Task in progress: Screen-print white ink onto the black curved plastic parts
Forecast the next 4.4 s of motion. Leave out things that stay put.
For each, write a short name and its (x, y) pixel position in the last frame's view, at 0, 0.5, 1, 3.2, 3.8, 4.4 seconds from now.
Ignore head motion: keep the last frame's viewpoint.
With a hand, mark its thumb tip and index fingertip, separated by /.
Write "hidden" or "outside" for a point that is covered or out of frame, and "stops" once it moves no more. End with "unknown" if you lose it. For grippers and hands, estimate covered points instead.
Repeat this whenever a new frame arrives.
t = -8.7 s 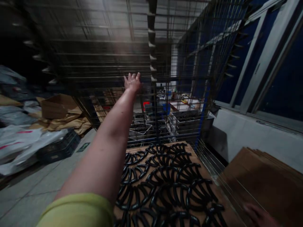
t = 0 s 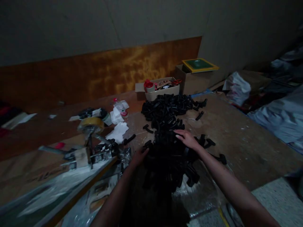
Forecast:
aluminium printing screen with green mesh: (50, 197) (50, 197) (50, 197) outside outside outside
small wooden squeegee: (81, 158) (81, 158) (81, 158) (81, 158) (82, 179) outside
heap of black plastic parts: (168, 144) (170, 144) (170, 145) (147, 158) stops
left hand: (147, 149)/(146, 149) (137, 141)/(136, 137) (148, 147)/(146, 148) outside outside/(54, 223) outside/(52, 226)

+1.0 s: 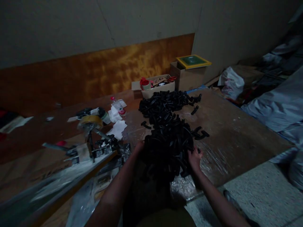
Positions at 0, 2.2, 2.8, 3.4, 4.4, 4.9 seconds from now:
aluminium printing screen with green mesh: (54, 188) (62, 216) outside outside (46, 211) (42, 194)
small wooden squeegee: (83, 153) (83, 153) (84, 172) (53, 224) (3, 201) (3, 201)
heap of black plastic parts: (168, 137) (143, 150) stops
black curved plastic part: hidden hidden hidden hidden (101, 185) outside
left hand: (148, 141)/(146, 142) outside/(12, 225) outside/(64, 210) outside/(62, 213) unknown
right hand: (189, 149)/(188, 147) (114, 170)/(116, 165) (91, 174)/(93, 170) (87, 201)/(84, 203) (105, 183)/(107, 176) (130, 181)/(128, 182)

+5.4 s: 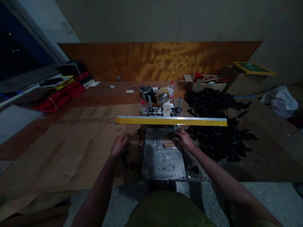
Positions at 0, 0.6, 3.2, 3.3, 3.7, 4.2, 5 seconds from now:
aluminium printing screen with green mesh: (169, 120) (166, 146) (169, 121) (169, 121) (169, 121) (165, 145) hidden
small wooden squeegee: (167, 111) (167, 111) (167, 111) (167, 111) (167, 111) (167, 111) (163, 139)
black curved plastic part: (176, 135) hidden hidden (118, 159) stops
black curved plastic part: hidden hidden (190, 134) (188, 133) (167, 139) hidden hidden
left hand: (129, 134)/(130, 139) (137, 137)/(141, 139) unknown
right hand: (176, 138)/(173, 134) (184, 137)/(178, 134) (192, 139)/(190, 139) (192, 138)/(190, 138) (172, 142)/(169, 140) unknown

